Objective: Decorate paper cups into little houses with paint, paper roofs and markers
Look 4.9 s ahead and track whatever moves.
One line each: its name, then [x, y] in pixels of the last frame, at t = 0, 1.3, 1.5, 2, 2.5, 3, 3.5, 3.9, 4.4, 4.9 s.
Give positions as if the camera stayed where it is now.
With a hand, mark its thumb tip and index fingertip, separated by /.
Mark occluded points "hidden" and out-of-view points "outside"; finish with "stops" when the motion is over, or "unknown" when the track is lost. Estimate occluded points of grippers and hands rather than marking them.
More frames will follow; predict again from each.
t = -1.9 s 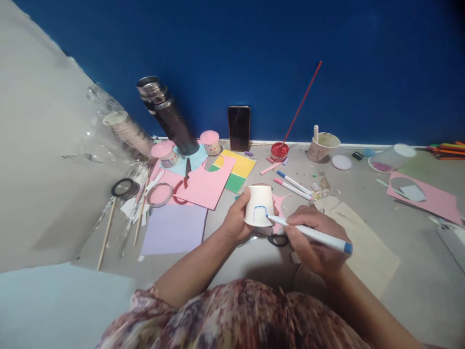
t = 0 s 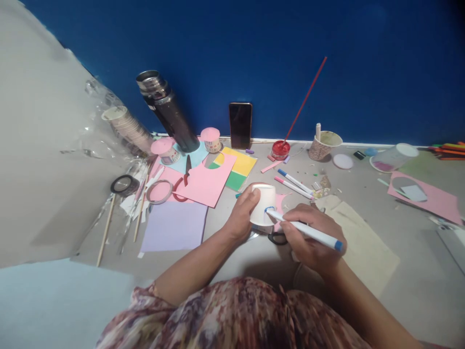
white marker with blue end: [304, 229] [304, 231] [302, 233] [304, 234] [304, 234] [301, 234] [305, 228] [301, 233] [303, 233] [314, 224]
right hand: [284, 219]/[281, 227] [284, 221]/[281, 229] [284, 225]/[281, 231] [285, 226]/[282, 233] [285, 228]/[281, 234] [284, 227]/[281, 233] [286, 219]/[283, 226] [285, 227]/[281, 233] [288, 225]/[283, 233] [296, 214]/[293, 219]

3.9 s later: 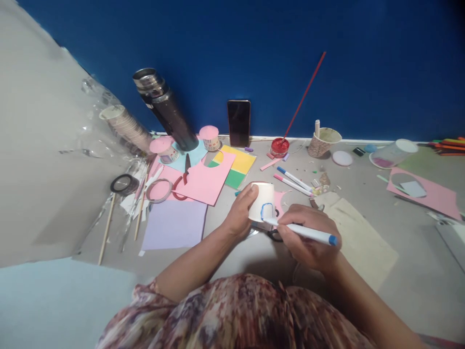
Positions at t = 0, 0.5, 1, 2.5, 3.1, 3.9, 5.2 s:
white marker with blue end: [299, 230] [301, 229] [312, 220] [315, 223] [315, 224] [313, 228] [316, 224]
right hand: [283, 223]/[279, 230] [286, 222]/[281, 229] [294, 210]/[291, 216] [295, 212]/[293, 219] [294, 213]/[292, 221] [294, 222]/[290, 228] [295, 214]/[292, 220]

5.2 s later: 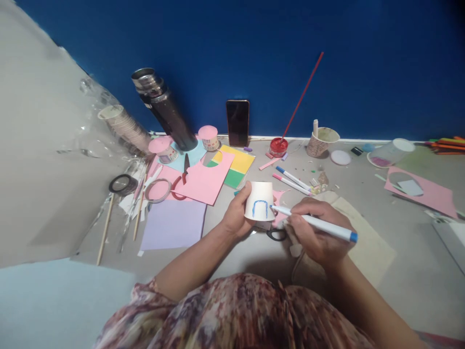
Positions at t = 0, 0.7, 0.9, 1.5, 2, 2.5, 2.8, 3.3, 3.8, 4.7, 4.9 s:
white marker with blue end: [314, 222] [311, 221] [310, 222] [310, 223] [309, 223] [309, 223] [307, 223] [303, 227] [327, 211] [304, 209] [304, 210]
left hand: [250, 179]/[271, 189] [254, 181]/[269, 190] [255, 183]/[268, 187] [256, 185]/[267, 188] [258, 186]/[269, 188] [258, 186]/[269, 188] [258, 186]/[267, 189] [257, 182]/[266, 188] [249, 177]/[270, 188] [251, 182]/[272, 189] [252, 182]/[273, 189]
right hand: [293, 212]/[290, 218] [292, 211]/[289, 218] [291, 211]/[287, 219] [290, 211]/[286, 219] [290, 213]/[285, 220] [288, 213]/[284, 221] [288, 214]/[285, 221] [285, 220]/[282, 229] [304, 204]/[303, 205] [285, 207]/[285, 205] [285, 207]/[285, 206]

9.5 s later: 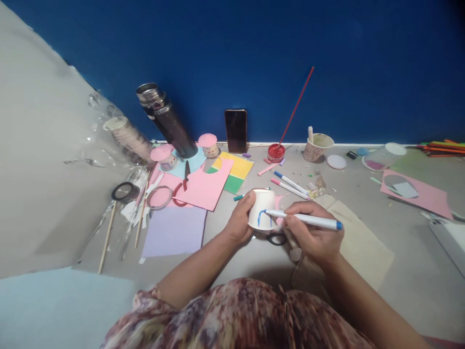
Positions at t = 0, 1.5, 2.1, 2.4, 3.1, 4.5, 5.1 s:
white paper cup: [262, 210] [254, 197] [232, 188] [228, 188] [223, 188] [222, 197] [222, 197]
white marker with blue end: [304, 218] [314, 205] [301, 198] [299, 204] [286, 198] [280, 205] [278, 212]
blue marker cap: hidden hidden [248, 200] [248, 200] [248, 200] [258, 199] [261, 205]
left hand: [254, 190]/[266, 194] [242, 181]/[258, 184] [222, 174]/[232, 175] [217, 173]/[232, 176] [226, 188]/[218, 176] [256, 202]/[264, 200] [259, 210]/[270, 206]
right hand: [284, 216]/[284, 215] [300, 199]/[300, 201] [288, 196]/[287, 196] [285, 197]/[283, 197] [279, 204]/[275, 194] [281, 205]/[276, 206] [274, 210]/[271, 212]

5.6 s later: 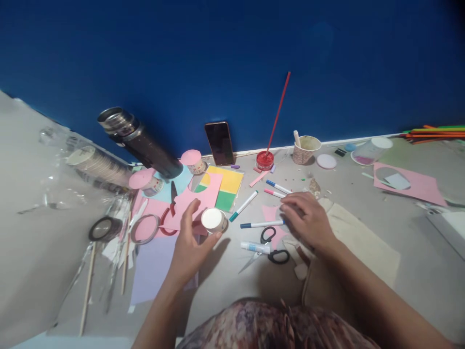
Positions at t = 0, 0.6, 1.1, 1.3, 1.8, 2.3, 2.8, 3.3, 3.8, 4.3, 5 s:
white paper cup: [214, 221] [218, 222] [236, 200] [237, 198] [235, 198] [235, 198] [235, 199] [233, 211] [241, 215] [242, 217] [243, 219]
white marker with pink end: [277, 195] [280, 200] [296, 191] [298, 191] [284, 216] [290, 205] [305, 197] [304, 202] [271, 232] [273, 230] [280, 235]
pink marker cap: [268, 191] [266, 192] [276, 187] [280, 189] [264, 225] [246, 228] hidden hidden hidden hidden hidden
left hand: [217, 228]/[197, 199] [222, 227]/[210, 208] [240, 204]/[234, 187] [242, 204]/[234, 188] [270, 227]/[268, 239] [246, 227]/[236, 246] [238, 209]/[227, 189] [225, 199]/[238, 194] [233, 203]/[247, 203] [234, 203]/[248, 204] [235, 206]/[253, 205]
right hand: [283, 207]/[280, 207] [289, 204]/[290, 207] [308, 187]/[308, 191] [314, 188]/[311, 190] [293, 204]/[289, 209] [304, 195]/[299, 201] [308, 190]/[312, 196] [313, 193]/[307, 196] [272, 229]/[268, 229] [275, 228]/[270, 229] [281, 226]/[276, 229]

